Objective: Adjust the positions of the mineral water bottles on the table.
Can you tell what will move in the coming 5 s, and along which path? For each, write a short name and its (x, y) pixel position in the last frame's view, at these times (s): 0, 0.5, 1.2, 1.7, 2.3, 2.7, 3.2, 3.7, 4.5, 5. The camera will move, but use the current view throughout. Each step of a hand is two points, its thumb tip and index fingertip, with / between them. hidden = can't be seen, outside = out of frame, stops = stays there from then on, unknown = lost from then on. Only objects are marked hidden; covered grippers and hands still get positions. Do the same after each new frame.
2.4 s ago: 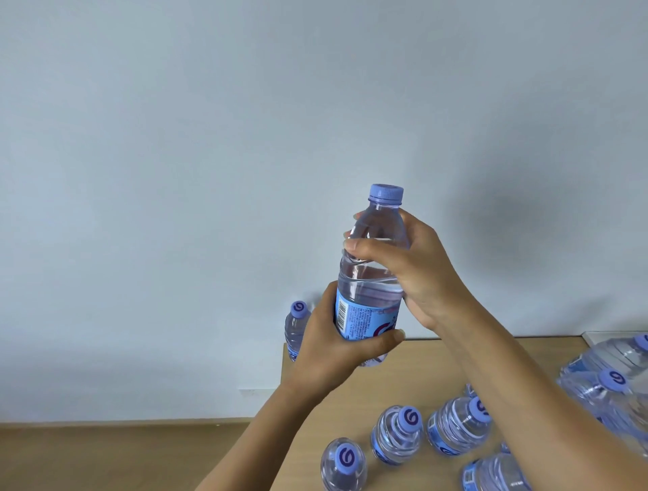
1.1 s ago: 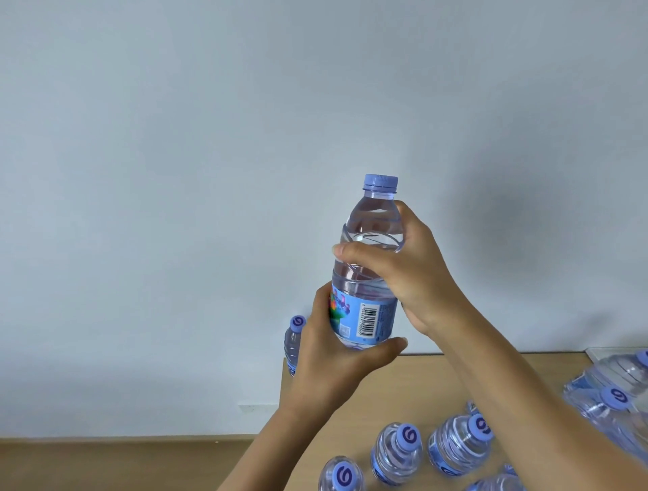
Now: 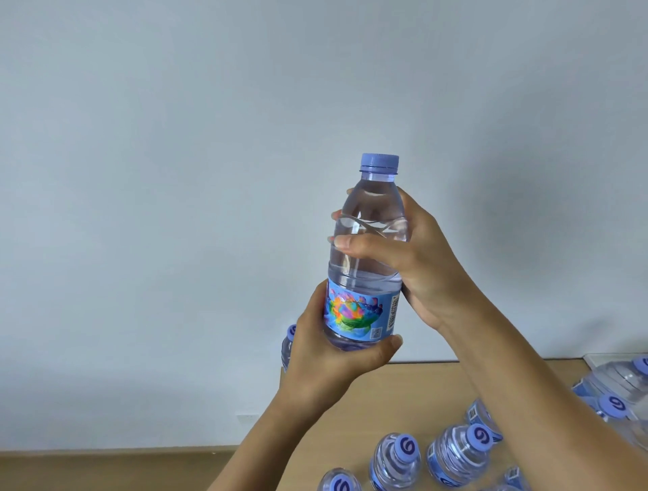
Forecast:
clear water bottle with blue cap: (368, 255) (382, 251) (381, 251) (374, 250) (368, 255) (373, 258) (364, 260) (365, 283) (348, 386) (337, 388)
left hand: (398, 344)/(367, 293) (403, 349)/(366, 279) (410, 348)/(371, 281) (402, 334)/(359, 283) (398, 347)/(367, 303) (404, 355)/(366, 297) (397, 353)/(382, 321) (386, 358)/(367, 323) (360, 434)/(342, 391) (352, 425)/(328, 397)
right hand: (341, 243)/(348, 206) (356, 235)/(365, 200) (354, 233)/(368, 188) (337, 221)/(371, 187) (339, 229)/(355, 189) (346, 240)/(351, 198) (352, 217)/(347, 200) (360, 262)/(354, 239) (344, 389)/(351, 364) (332, 398)/(332, 365)

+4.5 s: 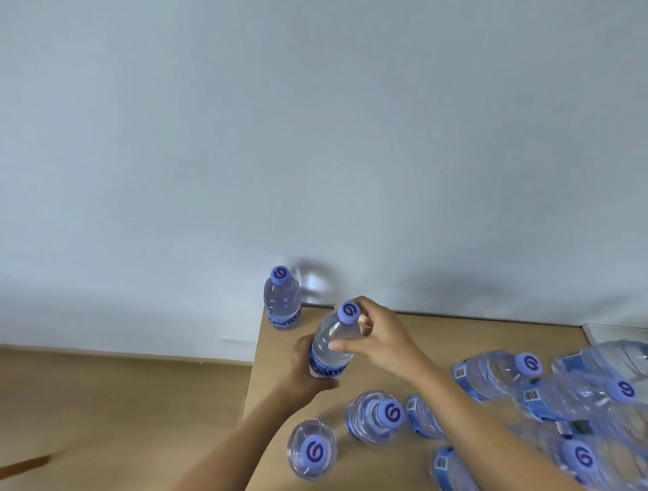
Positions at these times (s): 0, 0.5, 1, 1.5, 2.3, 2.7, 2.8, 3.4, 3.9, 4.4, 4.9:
clear water bottle with blue cap: (334, 341) (322, 339) (319, 307) (320, 298) (315, 304) (315, 304) (315, 304) (315, 304) (315, 304) (315, 304) hidden
clear water bottle with blue cap: (375, 417) (375, 417) (375, 417) (375, 417) (375, 417) (373, 419) (374, 415) (416, 353) (420, 307) (432, 292) (431, 264)
left hand: (341, 386)/(326, 340) (333, 371)/(312, 342) (329, 337)/(308, 332) (326, 330)/(309, 326) (312, 370)/(305, 355) (297, 402)/(297, 386) (289, 403)/(289, 387) (411, 444)/(380, 341) (446, 401)/(415, 350) (456, 416)/(420, 322) (476, 400)/(422, 312)
right hand: (329, 345)/(341, 318) (314, 350)/(319, 315) (316, 316)/(317, 284) (318, 307)/(326, 281) (338, 364)/(348, 336) (347, 415)/(375, 389) (349, 409)/(370, 394) (419, 331)/(420, 314) (408, 224)/(430, 218) (435, 229)/(433, 199) (404, 212)/(438, 183)

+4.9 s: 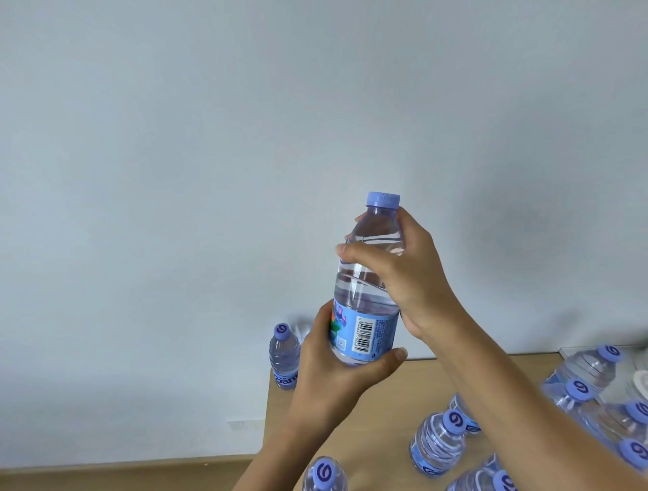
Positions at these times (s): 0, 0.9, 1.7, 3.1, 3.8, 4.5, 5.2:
clear water bottle with blue cap: (369, 281) (368, 271) (363, 262) (352, 263) (352, 276) (353, 324) (361, 390)
left hand: (405, 356)/(370, 312) (402, 360)/(364, 298) (398, 348)/(358, 291) (392, 354)/(347, 300) (388, 372)/(365, 330) (371, 393)/(358, 357) (363, 433)/(352, 390)
right hand: (341, 251)/(357, 235) (341, 239)/(351, 214) (335, 234)/(347, 204) (316, 235)/(333, 206) (326, 253)/(330, 220) (346, 318)/(348, 298) (354, 390)/(359, 365)

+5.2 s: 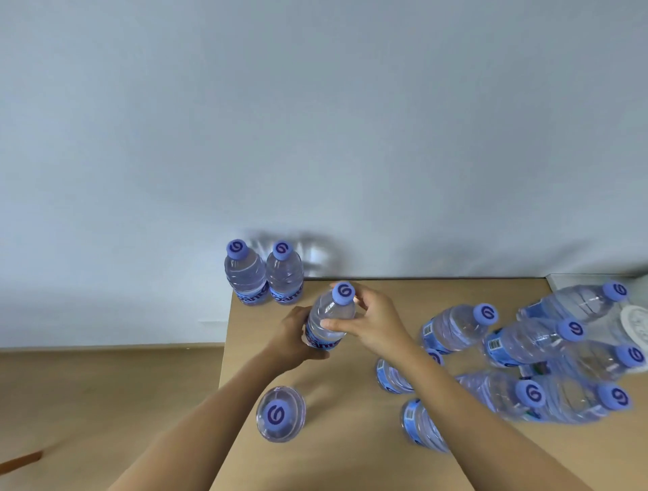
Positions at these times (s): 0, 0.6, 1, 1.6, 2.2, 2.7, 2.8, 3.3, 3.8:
clear water bottle with blue cap: (330, 317) (322, 300) (322, 277) (324, 272) (324, 273) (324, 273) (324, 273) hidden hidden
clear water bottle with blue cap: (280, 414) (280, 414) (280, 414) (280, 414) (280, 414) (279, 421) (279, 416) (277, 339) (269, 312)
left hand: (329, 356)/(321, 313) (326, 333)/(313, 308) (324, 305)/(310, 311) (328, 300)/(316, 299) (284, 330)/(282, 319) (239, 408)/(239, 394) (241, 421)/(240, 403) (274, 413)/(263, 349) (296, 386)/(287, 332)
right hand: (321, 323)/(329, 296) (314, 307)/(318, 276) (313, 282)/(317, 252) (314, 277)/(334, 251) (293, 314)/(304, 304) (248, 455)/(255, 405) (254, 433)/(264, 403) (233, 323)/(246, 329) (188, 245)/(226, 246)

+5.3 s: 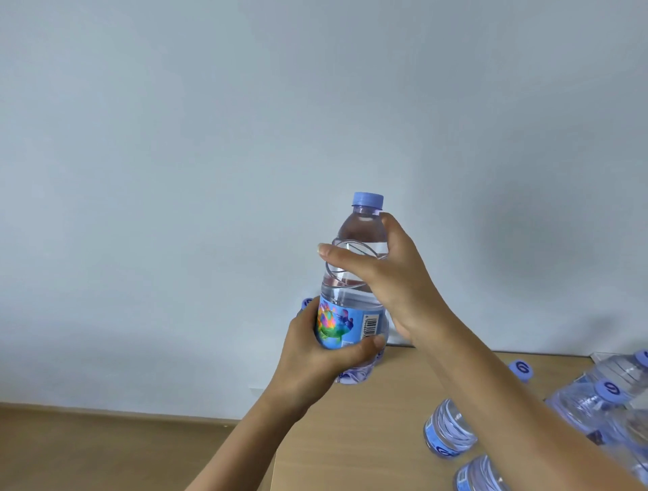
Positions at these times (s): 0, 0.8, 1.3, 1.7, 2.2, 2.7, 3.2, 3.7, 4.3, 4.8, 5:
clear water bottle with blue cap: (355, 288) (368, 285) (376, 279) (398, 284) (406, 275) (391, 269) (369, 282) (360, 322) (315, 400) (308, 412) (306, 396)
left hand: (382, 343)/(364, 315) (402, 356)/(378, 315) (411, 359)/(386, 312) (432, 370)/(403, 317) (438, 359)/(401, 308) (418, 353)/(394, 310) (393, 352)/(375, 318) (374, 388)/(364, 352) (325, 454)/(315, 409) (322, 444)/(308, 407) (320, 426)/(307, 391)
right hand: (321, 249)/(343, 231) (336, 245)/(349, 219) (361, 237)/(359, 203) (383, 248)/(385, 212) (390, 232)/(399, 203) (386, 230)/(376, 203) (363, 220)/(357, 225) (356, 271)/(351, 276) (305, 394)/(313, 390) (301, 413)/(302, 384) (298, 396)/(300, 369)

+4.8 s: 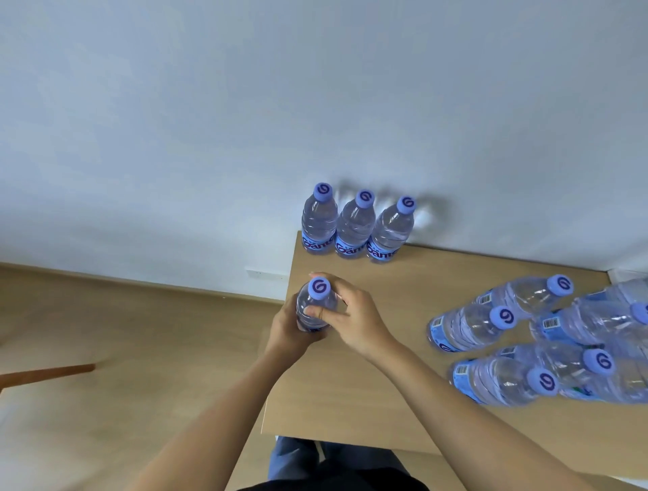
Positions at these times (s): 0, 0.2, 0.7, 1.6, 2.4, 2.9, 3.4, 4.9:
clear water bottle with blue cap: (315, 305) (314, 289) (314, 253) stops
clear water bottle with blue cap: (469, 328) (469, 328) (469, 328) (469, 328) (469, 328) (466, 325) (485, 287) (539, 253)
left hand: (327, 333)/(314, 299) (326, 318)/(313, 283) (322, 282)/(310, 251) (327, 310)/(312, 285) (437, 331)/(427, 296) (427, 346)/(413, 307) (492, 343)/(487, 295) (551, 354)/(512, 293)
right hand: (311, 309)/(312, 280) (308, 292)/(310, 264) (305, 249)/(310, 223) (349, 273)/(370, 236) (468, 299)/(500, 292) (466, 289)/(475, 297) (512, 205)/(501, 242) (578, 189)/(588, 162)

